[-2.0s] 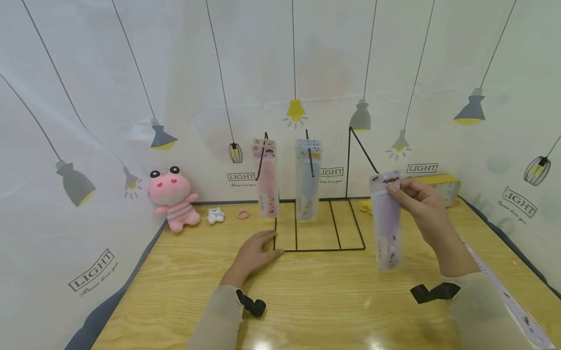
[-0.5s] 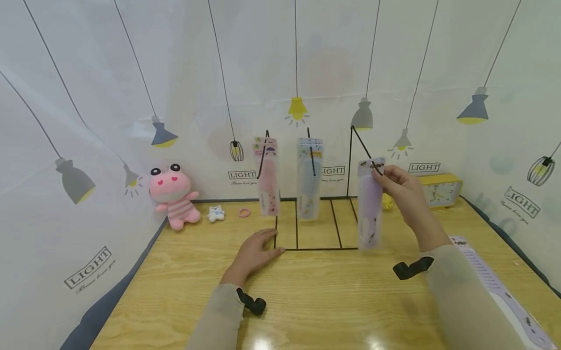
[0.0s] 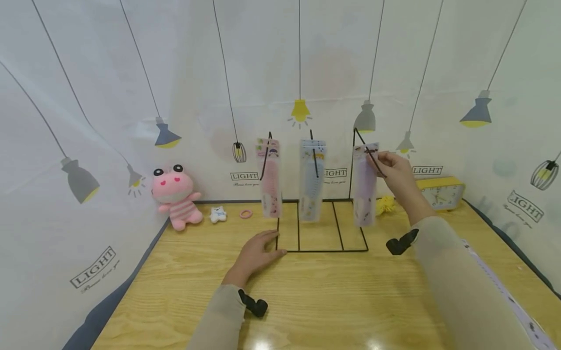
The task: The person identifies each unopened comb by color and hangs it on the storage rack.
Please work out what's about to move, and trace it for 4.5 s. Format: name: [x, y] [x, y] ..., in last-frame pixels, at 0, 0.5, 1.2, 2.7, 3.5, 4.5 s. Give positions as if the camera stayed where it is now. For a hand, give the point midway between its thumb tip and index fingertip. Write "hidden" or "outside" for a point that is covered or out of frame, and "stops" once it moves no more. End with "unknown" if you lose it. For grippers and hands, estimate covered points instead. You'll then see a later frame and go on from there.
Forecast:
purple comb in clear packaging: [365, 186] [355, 177] stops
purple comb in clear packaging: [503, 292] [503, 292] [503, 292] [503, 292] [491, 286] [487, 284]
right hand: [365, 159] [362, 156] [369, 157] [436, 233] [466, 249] [468, 255]

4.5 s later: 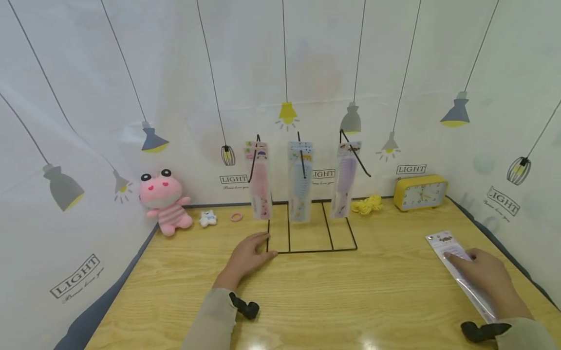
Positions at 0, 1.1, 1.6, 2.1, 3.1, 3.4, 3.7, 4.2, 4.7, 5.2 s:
purple comb in clear packaging: [462, 275] [454, 266] [414, 238] [379, 222] [370, 217] [367, 214] [359, 204] [347, 190] [343, 185] [343, 185]
right hand: [451, 250] [437, 238] [409, 216] [381, 205] [372, 199] [369, 197] [363, 191] [353, 178] [349, 171] [349, 170]

